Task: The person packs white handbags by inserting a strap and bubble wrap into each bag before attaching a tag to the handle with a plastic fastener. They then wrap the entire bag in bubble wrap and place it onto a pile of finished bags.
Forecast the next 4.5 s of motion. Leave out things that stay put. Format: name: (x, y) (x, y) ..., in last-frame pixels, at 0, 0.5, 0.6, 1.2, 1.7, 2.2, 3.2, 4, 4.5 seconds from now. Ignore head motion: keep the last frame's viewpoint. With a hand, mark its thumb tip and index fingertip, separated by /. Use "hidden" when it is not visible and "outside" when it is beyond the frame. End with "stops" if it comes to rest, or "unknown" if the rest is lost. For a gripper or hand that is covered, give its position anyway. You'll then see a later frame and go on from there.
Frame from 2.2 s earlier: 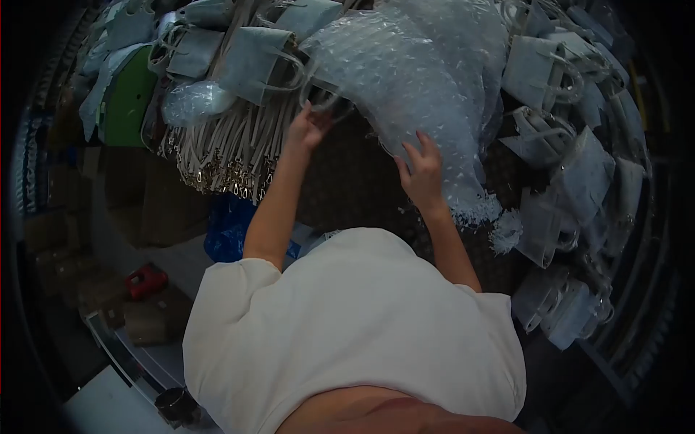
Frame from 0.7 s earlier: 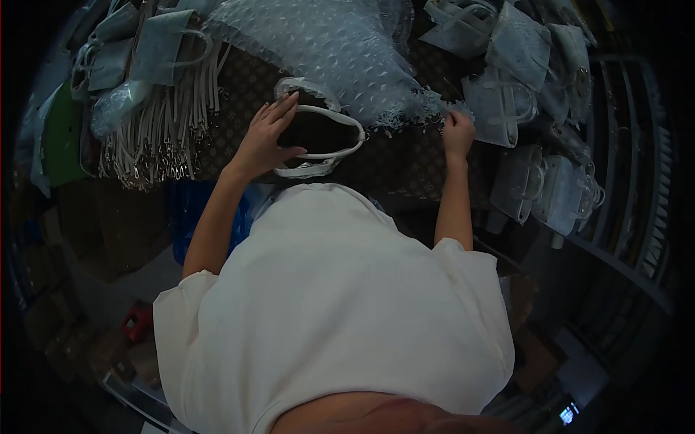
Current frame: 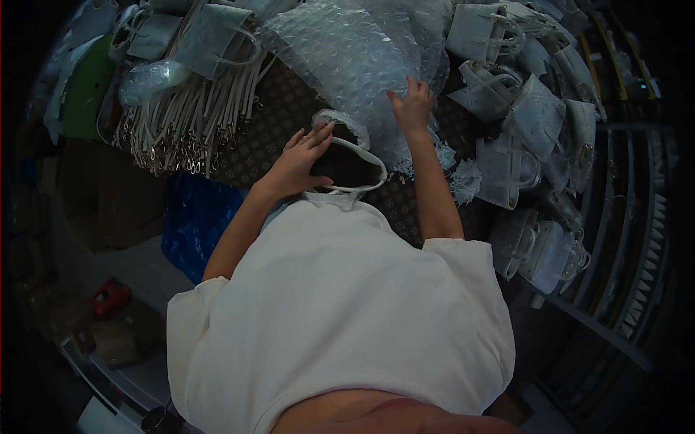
white handbag: (343, 163) (345, 164) (345, 163) (348, 155) (341, 158) (329, 161) stops
coiled white strap: hidden hidden hidden (381, 62) (467, 76) (324, 157) (309, 161) stops
bubble wrap sheet: (345, 63) (341, 62) (335, 63) (303, 81) (321, 65) (321, 65) (321, 65) (284, 27) (293, 58)
stack of bubble wrap sheets: (380, 43) (387, 40) (383, 46) (342, 35) (330, 76) stops
left hand: (327, 181)/(333, 136) (326, 182)/(328, 138) (325, 183)/(328, 139) (329, 173)/(330, 130) (317, 172)/(320, 135) (315, 178)/(319, 133) (314, 94)/(297, 61) (202, 41)/(215, 33) (254, 27)/(236, 20)
right hand: (388, 96)/(410, 78) (418, 72)/(444, 73) (426, 77)/(438, 85) (394, 68)/(410, 69) (482, 84)/(485, 86) (338, 171)/(333, 164) (338, 134)/(333, 128) (370, 36)/(352, 24) (316, 30)/(326, 32)

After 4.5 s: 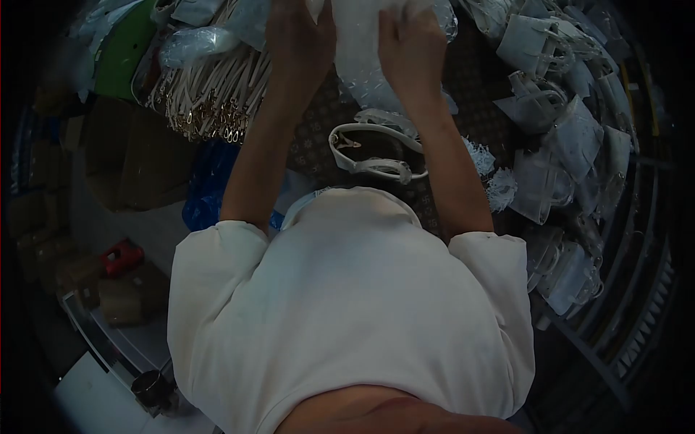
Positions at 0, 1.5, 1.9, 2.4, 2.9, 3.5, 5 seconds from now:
white handbag: (378, 150) (378, 150) (383, 148) (385, 152) (385, 153) (384, 149) (372, 170)
bubble wrap sheet: (364, 38) (387, 42) (486, 106) (369, 156) hidden hidden hidden
left hand: (327, 0)/outside (380, 94)/(389, 39) (358, 147)/(367, 136) (356, 175)/(372, 122) (349, 169)/(351, 166) (350, 156)/(358, 147) (320, 184)/(322, 177)
right hand: (389, 15)/(398, 19) (420, 47)/(402, 35) (461, 125)/(478, 109) (375, 157)/(370, 144) (368, 160)/(367, 155) (369, 152)/(361, 145) (337, 172)/(345, 174)

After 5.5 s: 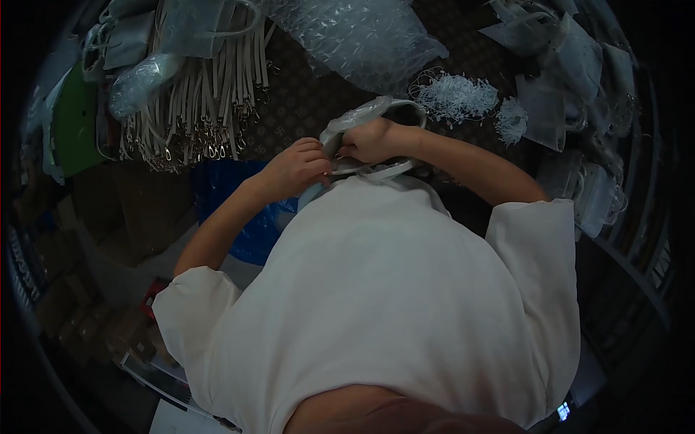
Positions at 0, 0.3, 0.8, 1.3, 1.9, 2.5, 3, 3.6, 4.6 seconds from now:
white handbag: (372, 132) (373, 130) (364, 125) (361, 119) (358, 115) (358, 114) (357, 111) (355, 111) (351, 107)
left hand: (328, 182)/(328, 172) (323, 168)/(323, 157) (328, 174)/(323, 164) (318, 167)/(315, 156) (316, 162)/(312, 150) (317, 160)/(317, 149) (317, 165)/(320, 155) (316, 162)/(312, 151) (304, 157)/(314, 149)
right hand: (342, 156)/(349, 152) (334, 147)/(338, 147) (339, 150)/(343, 147) (326, 149)/(326, 149) (326, 140)/(325, 142) (331, 136)/(330, 130) (330, 131)/(327, 123) (324, 136)/(326, 131) (322, 135)/(322, 132)

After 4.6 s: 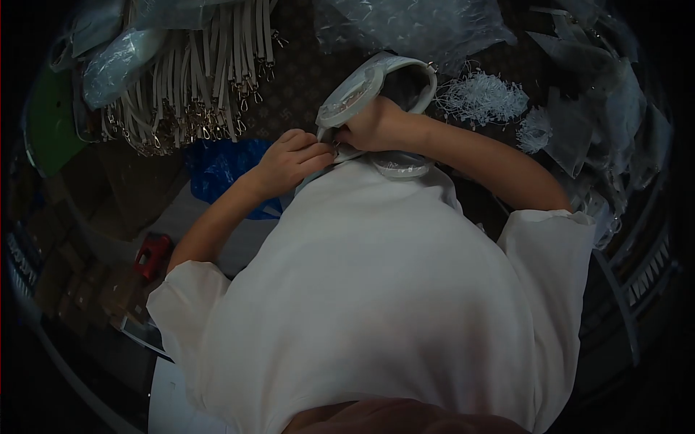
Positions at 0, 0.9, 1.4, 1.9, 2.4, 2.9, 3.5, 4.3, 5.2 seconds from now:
white handbag: (377, 106) (377, 90) (390, 88) (402, 91) (405, 90) (399, 97) (349, 112) (341, 105) (341, 105)
white string tag fastener: hidden hidden hidden hidden hidden hidden (455, 133) (492, 154) (520, 141)
left hand: (319, 165)/(332, 157) (342, 170)/(346, 156) (353, 165)/(359, 153) (357, 167)/(367, 154) (365, 162)/(373, 155) (359, 177)/(374, 164) (337, 141)/(329, 123) (470, 76)/(489, 69) (488, 102)/(490, 95)
right hand: (339, 135)/(338, 128) (395, 99)/(390, 95) (372, 113)/(377, 106) (389, 124)/(393, 104) (386, 132)/(392, 117) (446, 56)/(457, 57) (454, 144)/(455, 140) (486, 151)/(489, 149) (520, 148)/(513, 147)

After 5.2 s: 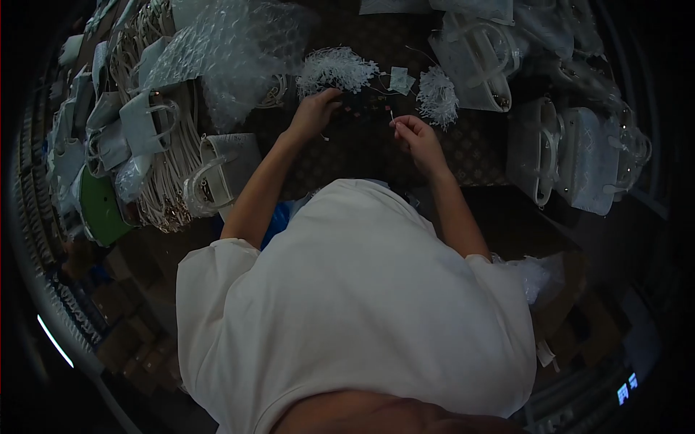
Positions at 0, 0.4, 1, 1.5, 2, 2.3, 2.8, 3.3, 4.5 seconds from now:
dark hang tag: (335, 102) (316, 106) (266, 181) (228, 205) (230, 210) (225, 204) (236, 198) (234, 201) (252, 220)
white string tag fastener: (392, 116) (374, 118) (270, 166) (230, 197) (229, 208) (228, 207) (227, 184) (220, 194) (244, 208)
left hand: (340, 105)/(340, 97) (317, 102)/(313, 96) (266, 183)/(263, 169) (233, 210)/(227, 198) (229, 215)/(221, 202) (221, 213)/(216, 206) (219, 223)/(213, 216) (220, 214)/(217, 211) (242, 212)/(241, 206)
right hand: (396, 123)/(391, 128) (375, 120)/(372, 126) (275, 167)/(279, 166) (235, 197)/(237, 196) (230, 210)/(231, 207) (236, 199)/(232, 192) (231, 188)/(232, 183) (228, 198)/(226, 194) (250, 211)/(250, 205)

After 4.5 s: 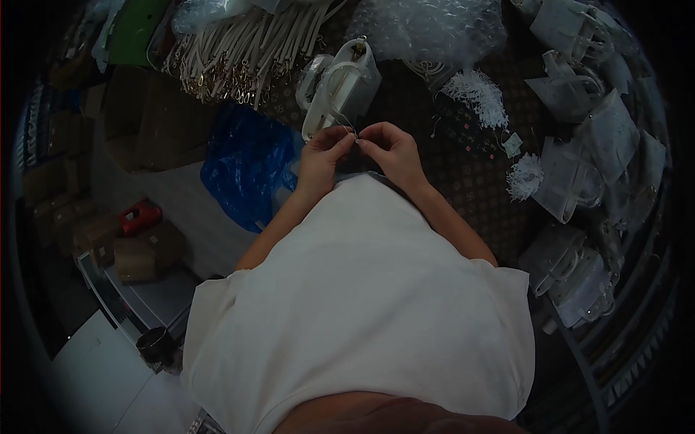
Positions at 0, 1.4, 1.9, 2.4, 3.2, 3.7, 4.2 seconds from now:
white handbag: (341, 90) (341, 90) (377, 57) hidden (619, 39) stops
white handbag: (271, 4) (271, 4) (271, 4) (271, 4) (271, 4) outside (355, 34)
bubble wrap sheet: hidden hidden outside outside (363, 48) (366, 61) (416, 69)
dark hang tag: (351, 152) (356, 124) (359, 94) hidden hidden hidden hidden
left hand: (348, 137)/(347, 130) (345, 146)/(347, 142) (291, 124)/(294, 127) (371, 26)/(374, 34) (323, 72)/(340, 53) outside (295, 47)/(307, 32)
right hand: (361, 143)/(362, 137) (364, 130)/(365, 123) (407, 61)/(414, 54) unknown

